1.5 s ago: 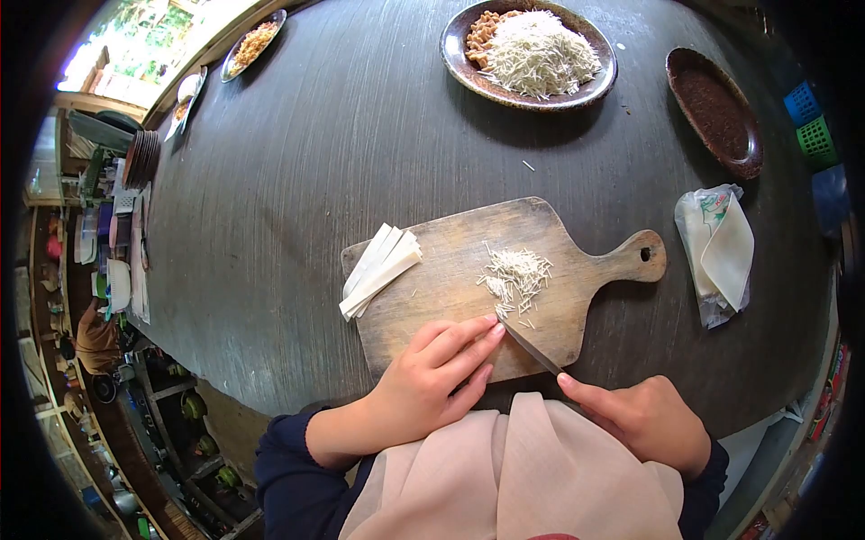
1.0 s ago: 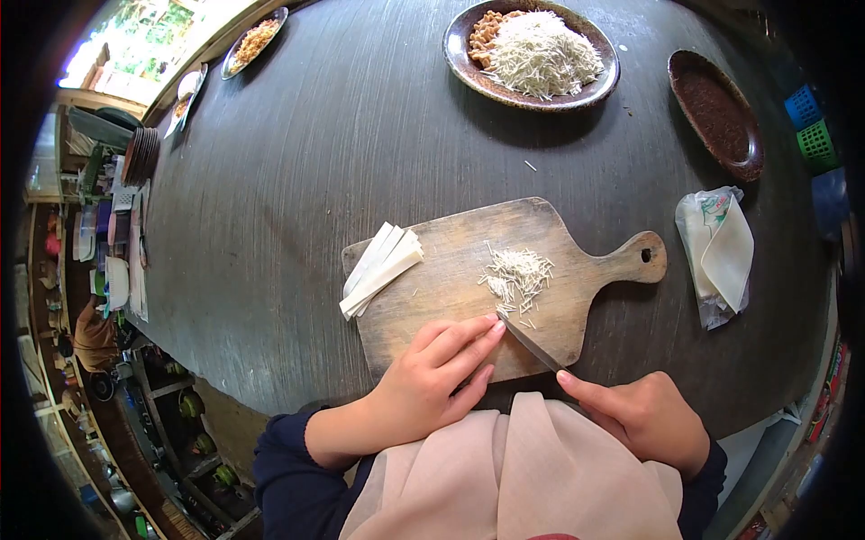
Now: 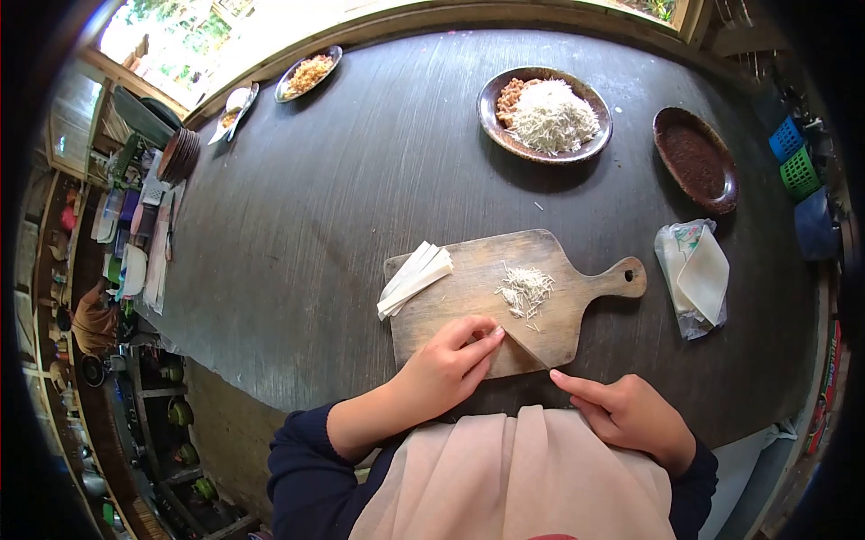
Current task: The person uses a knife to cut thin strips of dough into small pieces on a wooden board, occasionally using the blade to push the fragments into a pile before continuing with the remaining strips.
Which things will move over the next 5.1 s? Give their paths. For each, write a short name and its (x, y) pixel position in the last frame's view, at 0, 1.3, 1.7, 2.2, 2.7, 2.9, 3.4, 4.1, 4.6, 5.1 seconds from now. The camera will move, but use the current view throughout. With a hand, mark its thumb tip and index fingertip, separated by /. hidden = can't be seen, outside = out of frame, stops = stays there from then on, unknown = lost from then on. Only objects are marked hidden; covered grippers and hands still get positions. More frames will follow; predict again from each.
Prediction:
dark-handled kitchen knife: (541, 362) (532, 373) (545, 366) (532, 377) (528, 374) (528, 376) (531, 373) (535, 373) (529, 366) (540, 375)
right hand: (578, 408)/(554, 375) (561, 410)/(540, 387) (563, 404)/(548, 372) (556, 412)/(537, 383) (555, 411)/(537, 378) (554, 415)/(536, 382) (560, 408)/(538, 381) (565, 410)/(545, 380) (557, 405)/(536, 375) (571, 416)/(550, 386)

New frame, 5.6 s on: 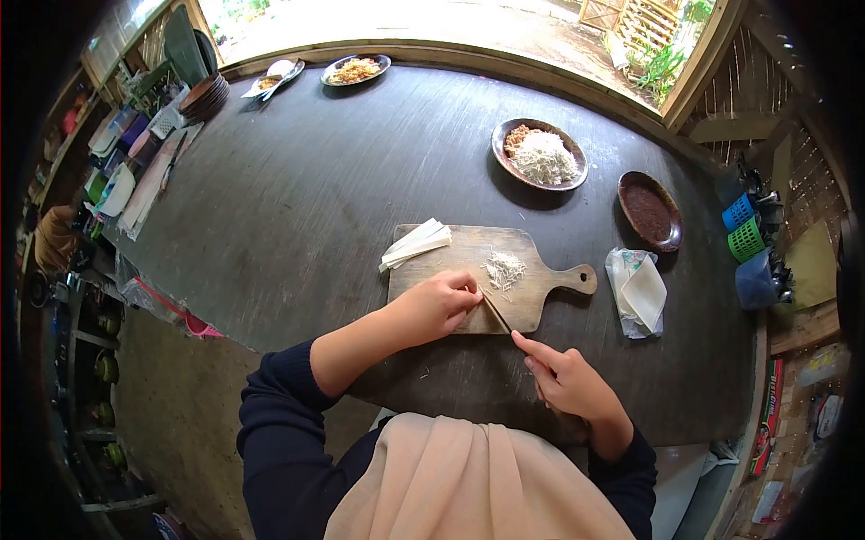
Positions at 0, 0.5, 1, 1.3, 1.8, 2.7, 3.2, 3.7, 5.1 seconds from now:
left hand: (464, 309)/(481, 302) (466, 315)/(480, 307) (465, 310)/(481, 301) (465, 309)/(480, 301) (466, 307)/(483, 300) (464, 309)/(482, 301) (465, 307)/(482, 301) (470, 310)/(478, 303) (470, 301)/(486, 285)

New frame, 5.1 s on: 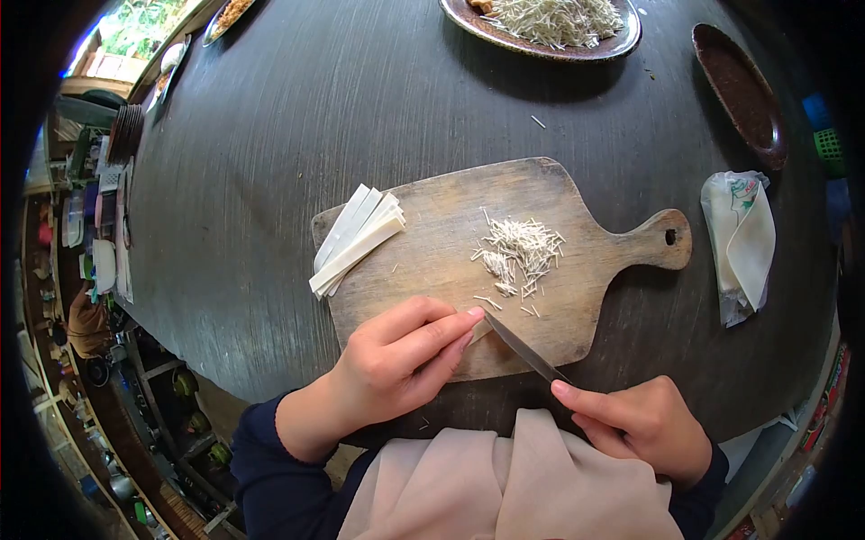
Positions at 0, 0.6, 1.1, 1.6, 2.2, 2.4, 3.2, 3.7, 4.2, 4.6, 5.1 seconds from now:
dark-handled kitchen knife: (543, 367) (541, 369) (541, 368) (542, 366) (539, 367) (537, 364) (556, 373) (557, 374) (566, 367) (555, 371) (567, 357)
right hand: (581, 425)/(554, 385) (581, 423)/(552, 384) (580, 422)/(551, 383) (581, 422)/(553, 383) (581, 427)/(550, 383) (577, 425)/(549, 380) (583, 422)/(570, 369) (583, 417)/(574, 366) (597, 421)/(582, 365) (600, 431)/(576, 374) (595, 421)/(579, 364)

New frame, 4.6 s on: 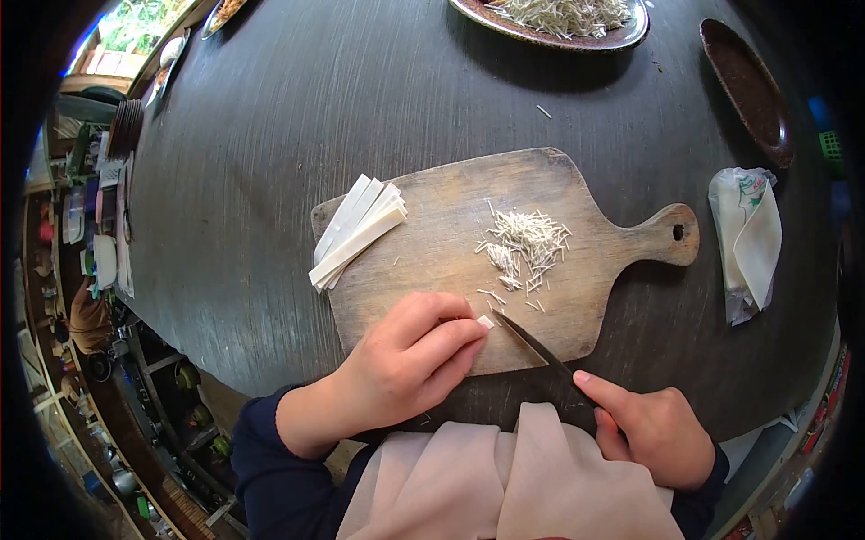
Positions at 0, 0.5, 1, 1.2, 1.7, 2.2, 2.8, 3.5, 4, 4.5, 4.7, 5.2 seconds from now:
dark-handled kitchen knife: (560, 369) (571, 354) (550, 370) (578, 346) (559, 378) (549, 374) (536, 379) (514, 378) (515, 394) stops
short white dough strip: (484, 323) (475, 322) (472, 326) (473, 330) (473, 331) (474, 320) (473, 310) stops
left hand: (467, 345)/(488, 330) (450, 347)/(476, 326) (448, 355)/(479, 333) (450, 357)/(478, 338) (451, 353)/(479, 338) (453, 345)/(476, 330) (451, 342)/(477, 319) (448, 344)/(475, 319) stops
right hand: (603, 430)/(580, 372) (599, 420)/(584, 361) (592, 419)/(576, 362) (603, 402)/(588, 340) (597, 416)/(570, 351) (578, 418)/(553, 351) (553, 426)/(551, 357) (527, 440)/(527, 369) (537, 449)/(530, 410) (543, 449)/(529, 414) stops

